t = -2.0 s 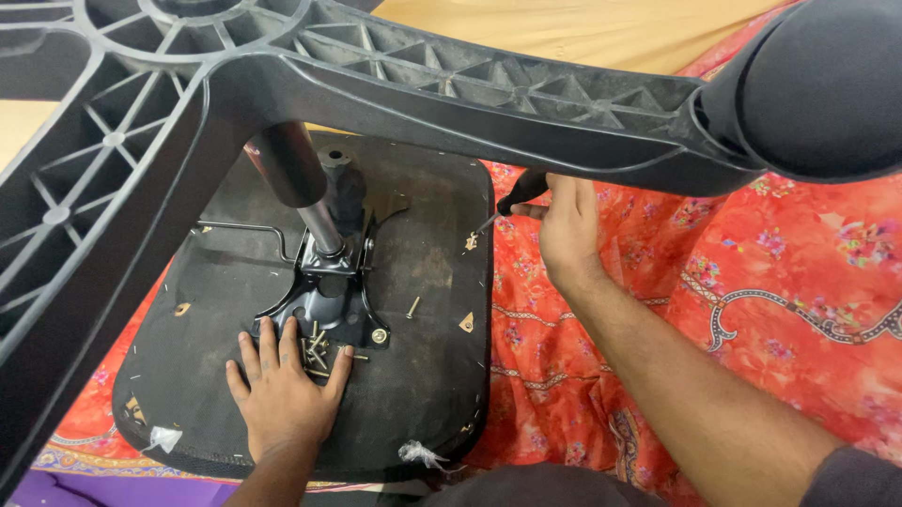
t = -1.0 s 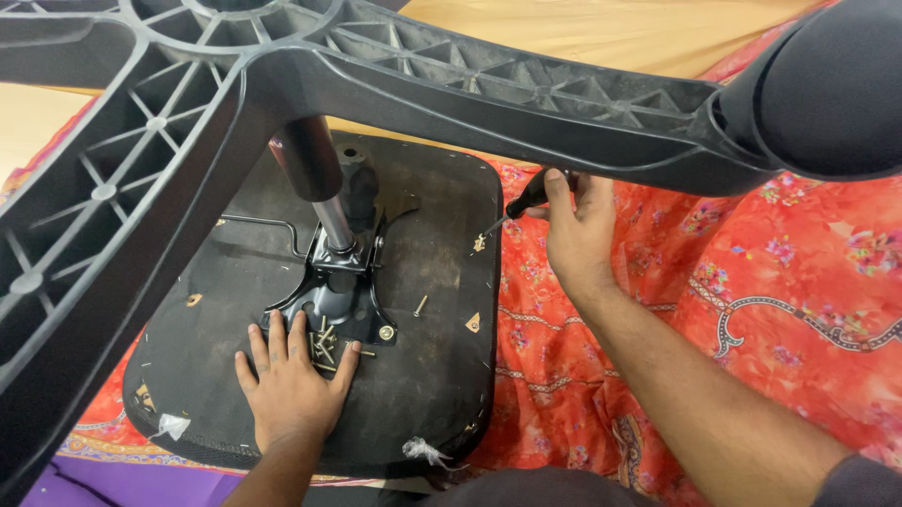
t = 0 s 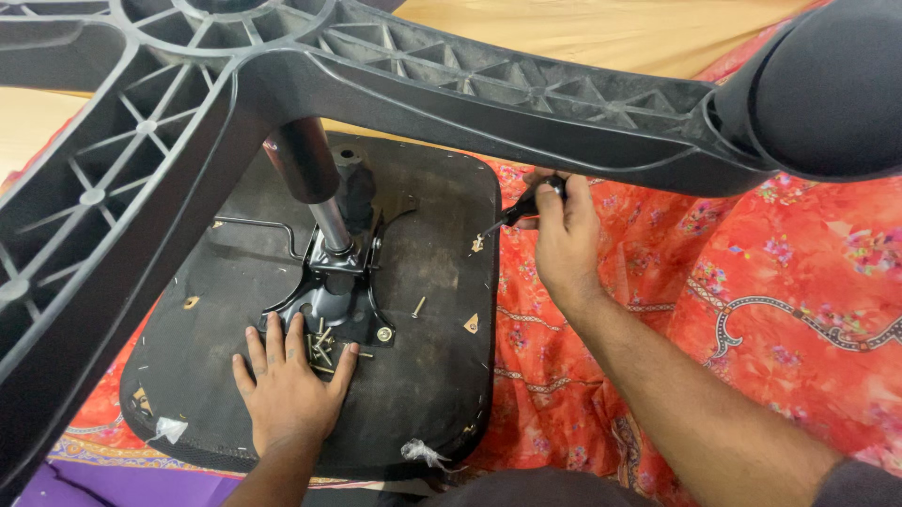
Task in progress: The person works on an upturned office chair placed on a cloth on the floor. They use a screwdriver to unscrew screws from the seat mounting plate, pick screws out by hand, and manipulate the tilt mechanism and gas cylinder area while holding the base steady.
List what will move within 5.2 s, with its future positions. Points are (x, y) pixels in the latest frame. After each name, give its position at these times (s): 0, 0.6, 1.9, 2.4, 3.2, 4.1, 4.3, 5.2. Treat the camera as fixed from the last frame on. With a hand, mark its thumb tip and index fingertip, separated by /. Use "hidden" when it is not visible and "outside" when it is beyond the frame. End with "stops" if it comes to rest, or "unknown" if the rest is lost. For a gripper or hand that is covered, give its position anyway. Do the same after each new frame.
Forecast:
black-handled screwdriver: (520, 210) (467, 270) (437, 306) stops
left hand: (351, 348)/(292, 316) (351, 348)/(291, 316) (342, 352)/(282, 316) (341, 351)/(282, 315) (339, 349)/(278, 314) stops
right hand: (548, 188)/(539, 175) (462, 297)/(460, 273) (472, 247)/(473, 238) (473, 247)/(477, 242) (468, 251)/(481, 248) (464, 250)/(478, 241) (467, 251)/(475, 226) (465, 252)/(479, 238)

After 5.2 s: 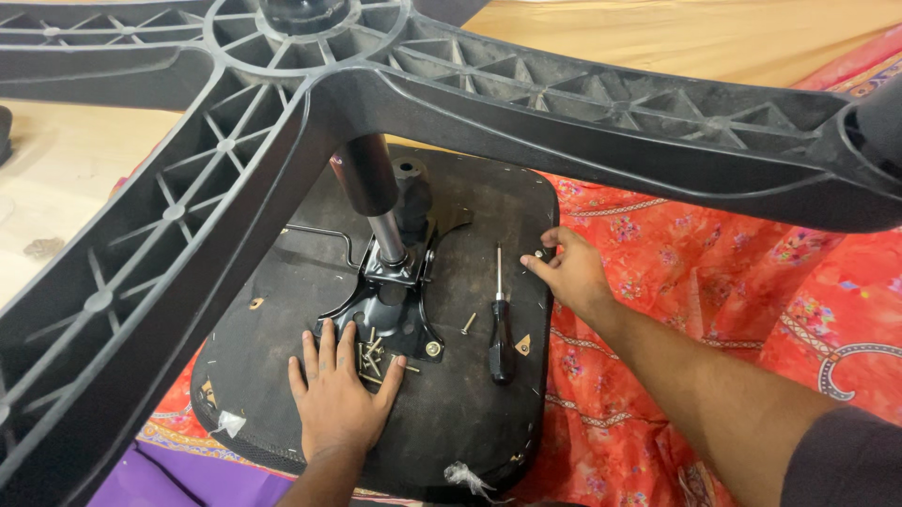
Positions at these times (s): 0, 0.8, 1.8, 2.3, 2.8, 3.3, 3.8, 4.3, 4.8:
silver screw: (537, 255) (533, 258) (536, 256) (537, 259) (540, 262) (540, 259) (569, 225) (557, 283) (485, 314)
right hand: (530, 262)/(545, 247) (535, 259)/(534, 249) (537, 259)/(540, 253) (535, 264)/(536, 256) (545, 263)/(537, 258) (536, 265)/(532, 245) (579, 225)/(576, 228) (560, 276)/(552, 276) (486, 320)/(478, 302)

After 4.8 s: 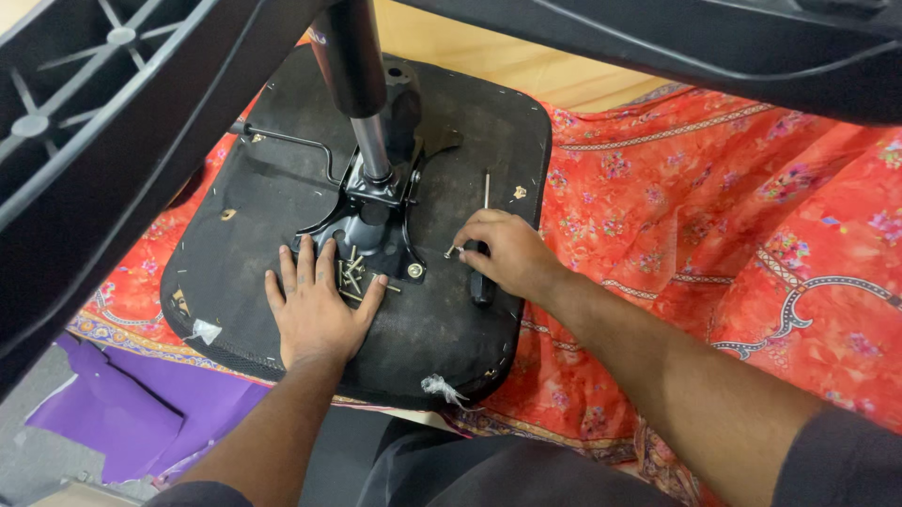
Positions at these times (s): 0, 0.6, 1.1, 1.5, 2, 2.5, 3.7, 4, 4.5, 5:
black-handled screwdriver: (483, 246) (483, 246) (483, 246) (483, 246) (483, 246) (487, 264) (92, 167) (26, 119) outside outside
black office chair: (369, 137) (369, 137) (369, 137) (369, 137) (369, 137) (369, 137) (351, 132) (363, 129) (345, 117) (329, 112)
silver screw: (462, 251) (454, 262) (448, 270) (443, 277) (408, 275) (417, 293) hidden hidden hidden hidden
silver screw: (450, 252) (450, 255) (435, 263) (423, 270) (408, 277) (410, 287) hidden hidden hidden hidden
right hand: (463, 257)/(457, 238) (466, 281)/(444, 250) (454, 279)/(452, 262) (457, 273)/(443, 271) (411, 285)/(410, 270) (487, 271)/(506, 268) (335, 247)/(343, 207) (323, 238)/(337, 200) (280, 214)/(304, 182) (242, 190)/(271, 163)

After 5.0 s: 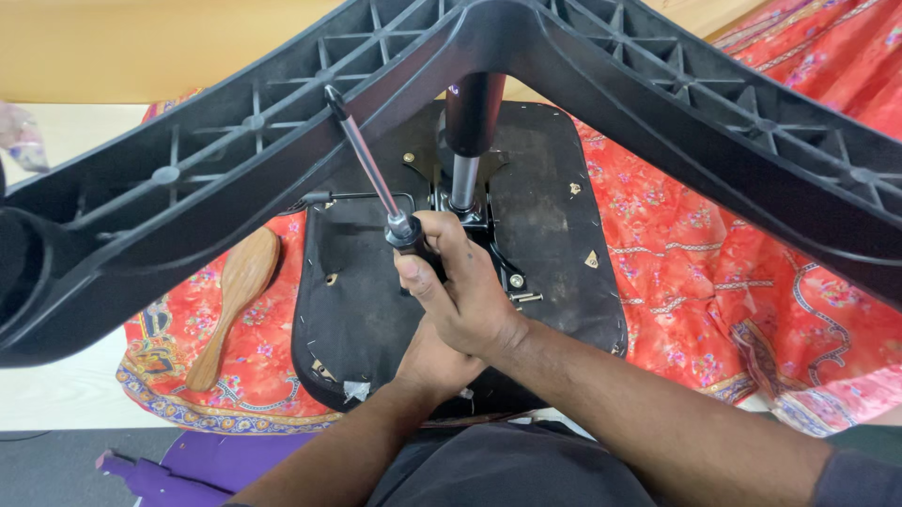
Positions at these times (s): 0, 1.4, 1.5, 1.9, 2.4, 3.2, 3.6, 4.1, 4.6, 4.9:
black-handled screwdriver: (399, 225) (341, 202) (318, 190) (279, 153) (287, 214) (218, 327) stops
left hand: (494, 337)/(486, 313) (413, 326)/(386, 275) (411, 328)/(385, 277) (384, 321)/(359, 283) (371, 334)/(350, 283) (353, 294)/(307, 264) (348, 306)/(307, 312) (344, 283)/(324, 302) (349, 283)/(322, 309) (347, 285)/(321, 311)
right hand: (401, 265)/(406, 233) (381, 225)/(377, 210) (371, 223)/(368, 207) (347, 212)/(355, 200) (352, 248)/(366, 233) (397, 266)/(438, 262) (449, 132)/(513, 112) (448, 121)/(498, 97) (447, 112)/(498, 87) (443, 111)/(497, 82)

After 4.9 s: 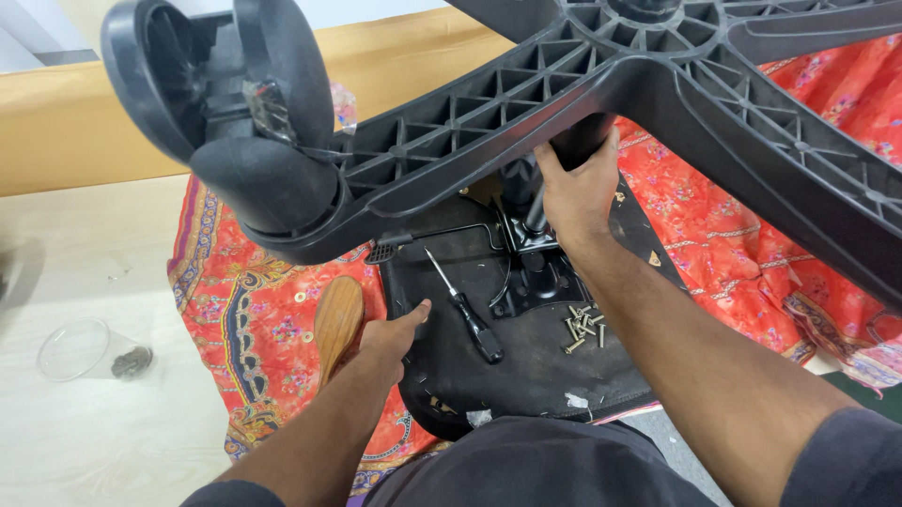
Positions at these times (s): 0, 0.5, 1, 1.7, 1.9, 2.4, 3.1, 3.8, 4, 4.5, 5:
black-handled screwdriver: (465, 308) (465, 308) (465, 308) (465, 308) (465, 308) (465, 308) (465, 308) (465, 308) (465, 308) (636, 262) (674, 187)
black office chair: (540, 204) (541, 203) (542, 202) (550, 194) (562, 194) (552, 190) (540, 190) stops
left hand: (428, 303)/(396, 334) (427, 321)/(420, 334) (447, 348)/(446, 362) (496, 364)/(479, 352) (513, 379)/(504, 368) (519, 405)/(536, 419) (477, 323)/(458, 311) (479, 314)/(463, 300) (476, 313)/(459, 295) stops
right hand: (536, 139)/(579, 112) (541, 137)/(581, 115) (540, 130)/(581, 103) (543, 118)/(582, 97) (549, 117)/(584, 96) (540, 118)/(570, 95) (535, 138)/(572, 103) (538, 225)/(538, 232) (589, 230)/(587, 211) (640, 293)/(623, 267) (607, 258)/(626, 232)

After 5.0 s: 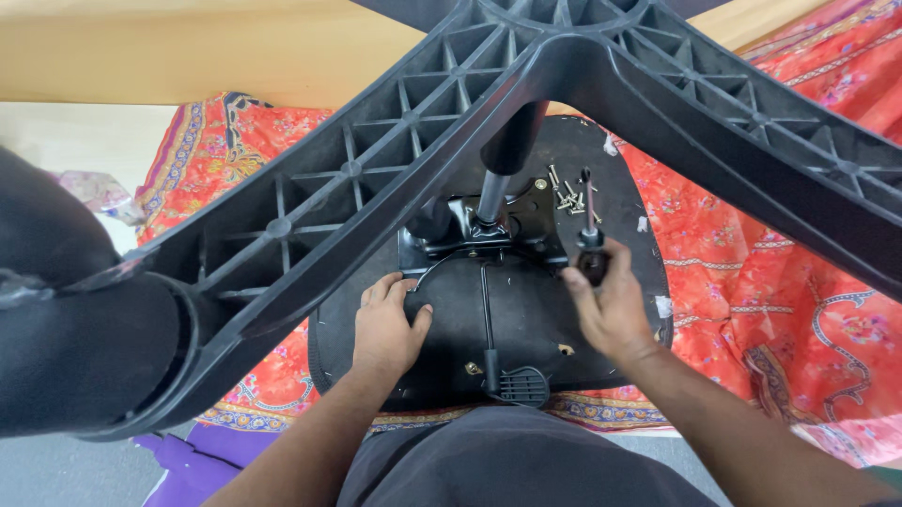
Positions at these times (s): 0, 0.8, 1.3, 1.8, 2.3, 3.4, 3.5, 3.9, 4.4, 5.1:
black-handled screwdriver: (591, 239) (466, 208) (405, 226) (371, 243) (418, 335) (303, 334) (293, 331) (288, 326) (311, 318) (292, 339)
left hand: (427, 310)/(412, 283) (429, 334)/(413, 284) (421, 355)/(414, 299) (418, 359)/(414, 298) (411, 341)/(404, 290) (405, 328)/(410, 289) (405, 330)/(410, 288) (407, 344)/(408, 283) (406, 345)/(408, 282) (405, 354)/(409, 284)
right hand: (568, 271)/(595, 243) (466, 246)/(487, 213) (444, 244)/(472, 212) (440, 245)/(470, 214) (486, 328)/(502, 306) (434, 252)/(453, 251) (418, 243)/(435, 244) (423, 236)/(422, 236) (433, 244)/(419, 246) (440, 251)/(414, 255)

